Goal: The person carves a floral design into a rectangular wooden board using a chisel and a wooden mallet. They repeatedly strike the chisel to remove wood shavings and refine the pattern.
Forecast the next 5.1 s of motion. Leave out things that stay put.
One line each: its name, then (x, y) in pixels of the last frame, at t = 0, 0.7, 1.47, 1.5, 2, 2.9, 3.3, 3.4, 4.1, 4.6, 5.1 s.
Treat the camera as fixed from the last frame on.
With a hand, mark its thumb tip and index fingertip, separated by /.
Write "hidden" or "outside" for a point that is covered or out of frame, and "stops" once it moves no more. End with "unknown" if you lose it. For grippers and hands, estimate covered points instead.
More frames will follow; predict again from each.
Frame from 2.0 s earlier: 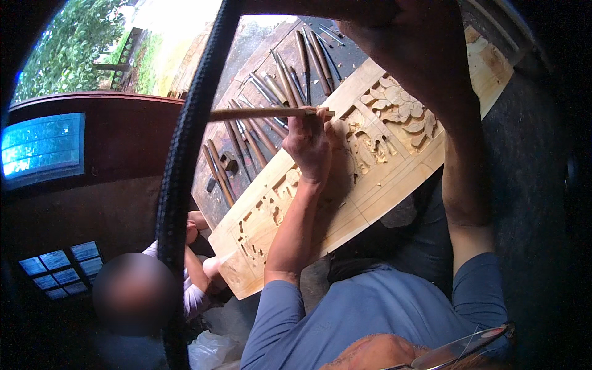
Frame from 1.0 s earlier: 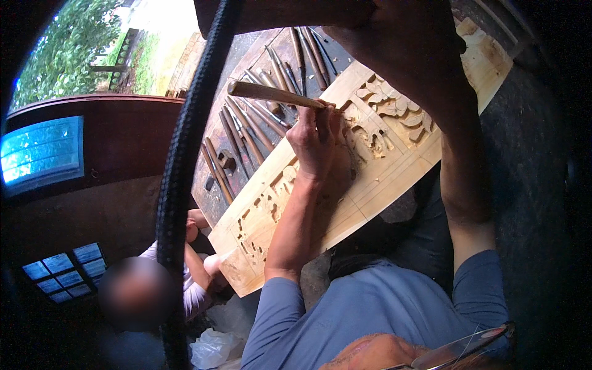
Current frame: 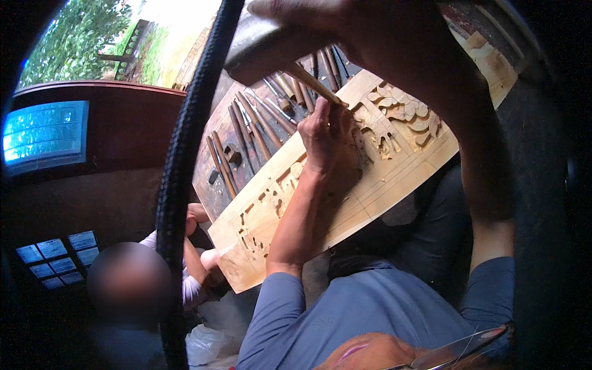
wooden mallet: (301, 42) (311, 39) (443, 59) (444, 59) (431, 66) (425, 71) (401, 30) (346, 47) (293, 35) (458, 46) (458, 52)
chisel with light brown handle: (313, 83) (313, 87) (278, 114) (273, 112) (285, 104) (284, 96) (296, 96) (299, 94) (297, 97) (252, 85) (410, 63)
left hand: (339, 107)/(334, 108) (340, 107)/(334, 106) (316, 106)/(314, 104) (316, 106)/(314, 104) (327, 104)/(318, 105) (330, 101)/(320, 106) (336, 104)/(323, 109) (337, 104)/(323, 110) (331, 105)/(320, 115) (297, 77)/(293, 74) (400, 79)/(395, 59)
right hand: (294, 5)/outside outside (467, 23)/(430, 13) (466, 23)/(430, 13) (451, 24)/(422, 21) (451, 14)/(417, 20) (383, 50)/(381, 16) (347, 49)/outside (281, 20)/(248, 11) (439, 36)/(448, 25) (447, 35)/(449, 29)

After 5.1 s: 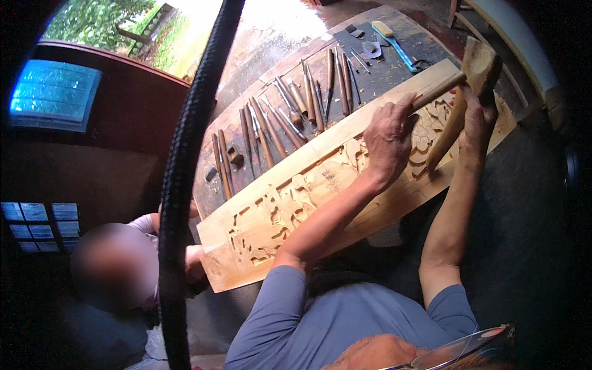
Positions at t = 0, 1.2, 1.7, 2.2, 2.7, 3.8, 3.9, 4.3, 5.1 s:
wooden mallet: (465, 97) (459, 71) (456, 74) (489, 99) (469, 110) (458, 110) (455, 109) (457, 106) (459, 100)
chisel with light brown handle: (421, 102) (407, 99) (403, 101) (419, 118) (443, 159) (371, 148) (337, 147) (318, 157) (318, 158)
left hand: (409, 114)/(409, 96) (405, 104)/(401, 98) (400, 105)/(397, 102) (418, 119)/(416, 111) (442, 161)/(447, 147) (367, 155)/(363, 147) (333, 156)/(330, 148) (313, 163)/(312, 156) (316, 164)/(313, 164)
right hand: (459, 81)/(462, 76) (455, 85)/(460, 62) (457, 90)/(458, 63) (481, 109)/(491, 90) (463, 121)/(477, 94) (452, 114)/(465, 95) (453, 115)/(466, 96) (454, 112)/(467, 94) (462, 108)/(467, 89)

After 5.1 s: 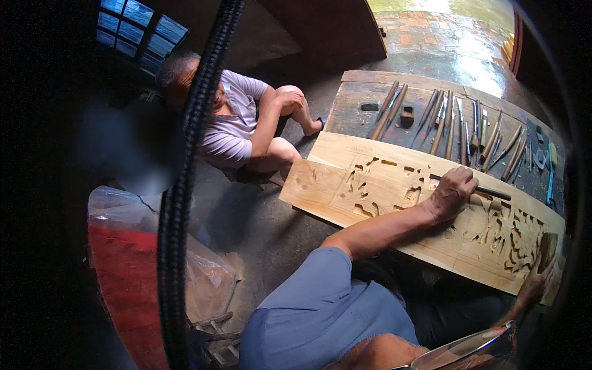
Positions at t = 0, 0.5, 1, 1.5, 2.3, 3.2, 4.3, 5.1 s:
wooden mallet: (547, 252) (547, 251) (546, 251) (545, 250) hidden (533, 236) (536, 237) (539, 241)
chisel with light brown handle: (474, 188) (476, 188) (474, 189) (475, 189) (481, 193) (478, 169) (505, 131) (529, 153)
left hand: (468, 190)/(468, 187) (469, 190)/(468, 187) (466, 190)/(467, 187) (467, 191)/(468, 188) (470, 196)/(471, 195) (454, 171)/(460, 162) (477, 119)/(486, 119) (521, 156)/(523, 156)

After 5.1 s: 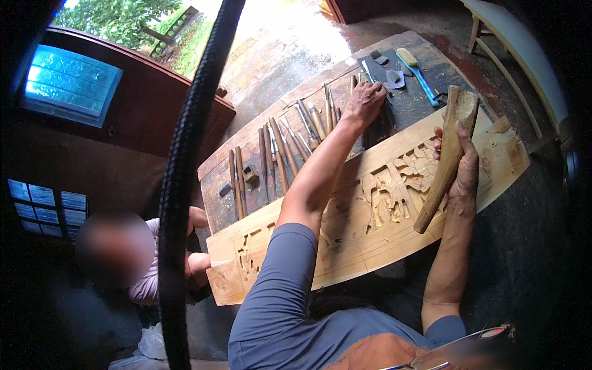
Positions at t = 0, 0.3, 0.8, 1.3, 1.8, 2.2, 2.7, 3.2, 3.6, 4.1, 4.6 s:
chisel with light brown handle: (377, 91) (385, 113) (381, 118) (378, 113) stops
wide chisel with reddish-brown handle: (301, 148) (301, 148) (301, 148) (301, 148) (301, 148) (301, 148) (301, 148) (301, 148) (301, 148) (294, 148) (285, 154)
left hand: (377, 98)/(379, 96) (371, 105)/(379, 97) (367, 110)/(379, 94) (330, 102)/(333, 91) (293, 153)/(291, 152) (317, 164)/(307, 163) (313, 161)/(302, 162) (305, 162)/(304, 151) (312, 160)/(310, 157) (319, 162)/(314, 157) (290, 152)/(298, 143)

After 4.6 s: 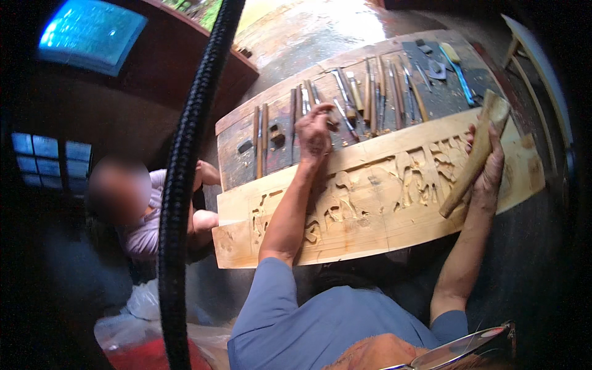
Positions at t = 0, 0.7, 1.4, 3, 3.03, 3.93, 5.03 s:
wide chisel with reddish-brown handle: (326, 116) (287, 80) (398, 131) (387, 145) (387, 145) (371, 128) (382, 134)
left hand: (326, 117)/(334, 109) (301, 83)/(299, 82) (382, 152)/(378, 133) (386, 159)/(382, 149) (387, 159)/(383, 149) (377, 147)/(374, 137) (385, 155)/(383, 144)

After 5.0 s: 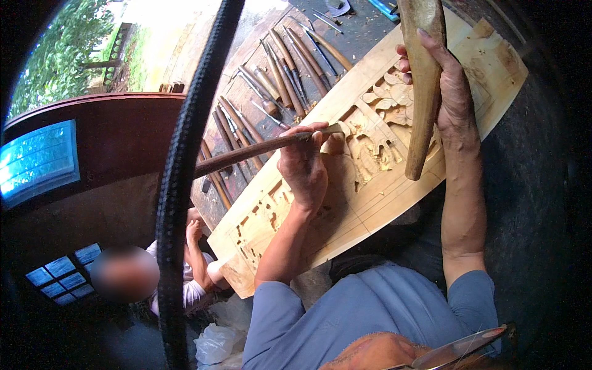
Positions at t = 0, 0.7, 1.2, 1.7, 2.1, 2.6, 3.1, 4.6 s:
wooden mallet: (425, 83) (425, 83) (419, 61) (121, 43) (248, 61) (235, 74) (240, 93) (256, 95)
wide chisel with reddish-brown handle: (262, 148) (265, 139) (268, 112) (300, 79) (303, 86) (291, 88) (304, 91) (303, 101)
left hand: (317, 136)/(308, 126) (318, 131)/(308, 123) (326, 121)/(319, 119) (339, 113)/(332, 112) (329, 104)/(328, 92) (314, 107)/(316, 102) (329, 109)/(327, 106) (331, 119)/(329, 117)
right hand: (423, 36)/(406, 39) (423, 39)/(404, 40) (386, 68)/(382, 39) (306, 2)/outside (285, 3)/outside (254, 18)/(192, 1) (253, 46)/(204, 8) (261, 12)/outside

